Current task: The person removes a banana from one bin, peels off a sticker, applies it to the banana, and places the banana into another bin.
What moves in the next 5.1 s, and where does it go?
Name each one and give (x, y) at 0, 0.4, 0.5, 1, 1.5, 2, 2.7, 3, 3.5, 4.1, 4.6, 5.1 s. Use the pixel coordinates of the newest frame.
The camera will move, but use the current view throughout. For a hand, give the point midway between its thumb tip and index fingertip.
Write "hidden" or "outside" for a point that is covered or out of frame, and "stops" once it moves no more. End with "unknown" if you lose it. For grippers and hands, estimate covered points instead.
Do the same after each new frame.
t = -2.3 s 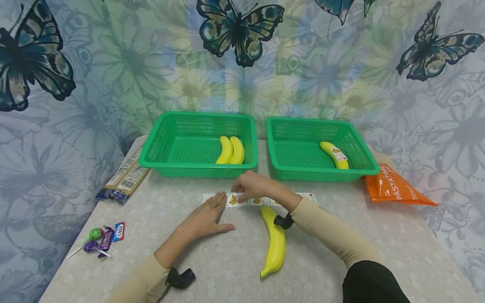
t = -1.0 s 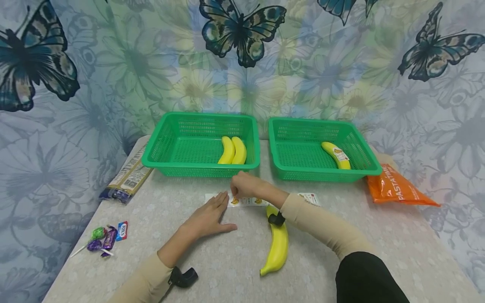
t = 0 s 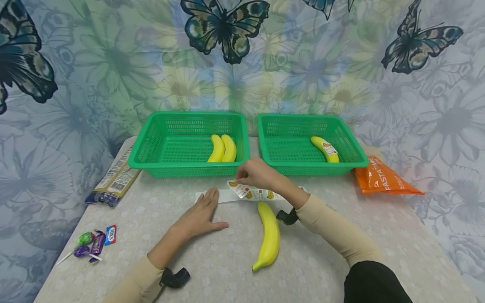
white banana label sticker: (240, 189) (244, 190) (246, 190) (257, 192) (267, 199) (272, 220) (274, 225) stops
left hand: (217, 208) (223, 207) (231, 210) (257, 224) (258, 226) (260, 226) (260, 222) (260, 216) stops
right hand: (230, 183) (238, 183) (240, 183) (252, 184) (262, 192) (269, 212) (270, 218) (270, 218) (270, 218) (269, 217) (266, 215) (269, 219)

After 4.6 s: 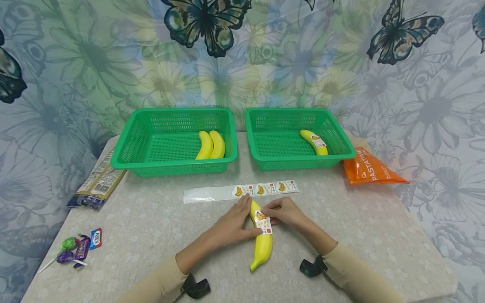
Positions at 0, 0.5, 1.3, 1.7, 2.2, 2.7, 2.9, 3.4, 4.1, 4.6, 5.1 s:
yellow banana: (264, 234) (264, 233) (263, 233) (264, 234) (264, 233) (264, 234) (264, 234) (264, 235) (269, 234) (308, 167) (308, 116)
white banana label sticker: (263, 222) (263, 223) (262, 223) (263, 223) (263, 222) (263, 224) (263, 223) (262, 224) (267, 223) (307, 159) (306, 110)
right hand: (256, 211) (259, 215) (259, 221) (260, 222) (260, 218) (256, 217) (255, 218) (253, 220) (257, 217) (295, 153) (296, 108)

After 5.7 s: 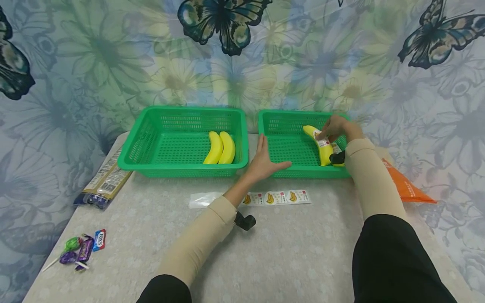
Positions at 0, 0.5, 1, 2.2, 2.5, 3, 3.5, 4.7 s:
left hand: (271, 148) (270, 148) (270, 148) (257, 157) (195, 151) (135, 145) (133, 147) unknown
right hand: (312, 137) (313, 145) (315, 146) (313, 142) (310, 144) (306, 144) (275, 141) (203, 144)

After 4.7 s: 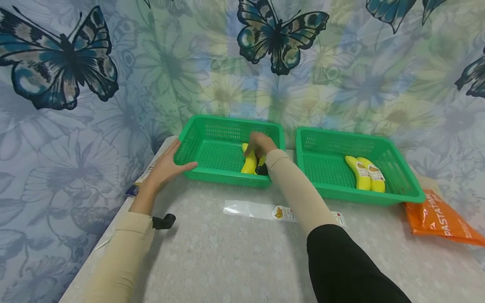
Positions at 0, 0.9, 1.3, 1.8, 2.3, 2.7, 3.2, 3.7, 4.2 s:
yellow banana: (250, 159) (248, 158) (248, 149) (264, 144) (291, 164) (303, 217) (303, 254) (303, 259) (303, 258)
right hand: (242, 153) (239, 150) (241, 141) (256, 132) (281, 155) (290, 197) (292, 235) (292, 241) (292, 240)

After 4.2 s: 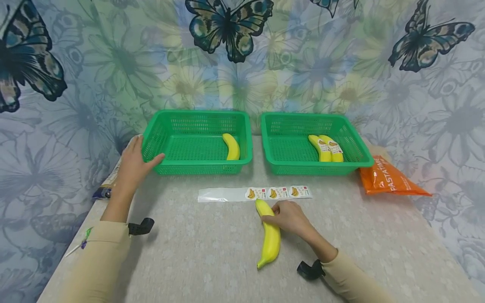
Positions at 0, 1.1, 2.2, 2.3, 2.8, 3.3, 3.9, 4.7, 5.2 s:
white banana label sticker: (256, 194) (256, 194) (256, 194) (256, 194) (256, 194) (255, 195) (256, 194) (268, 187) (274, 191)
left hand: (150, 145) (238, 207) unknown
right hand: (261, 217) (260, 217) (256, 192) (252, 190) (245, 191) (245, 191) (249, 190) (262, 178) (270, 183)

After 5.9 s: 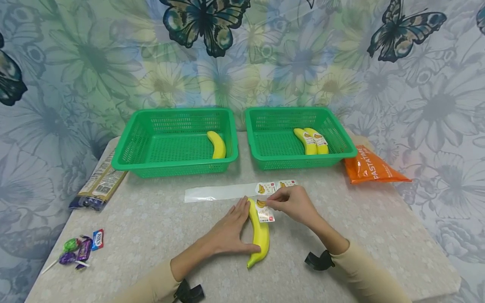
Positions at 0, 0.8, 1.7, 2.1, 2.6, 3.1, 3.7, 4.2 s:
white banana label sticker: (264, 211) (262, 223) stops
left hand: (249, 223) (248, 222) (249, 213) stops
right hand: (260, 204) (257, 216) (257, 215) (257, 216) (253, 214) (257, 221) stops

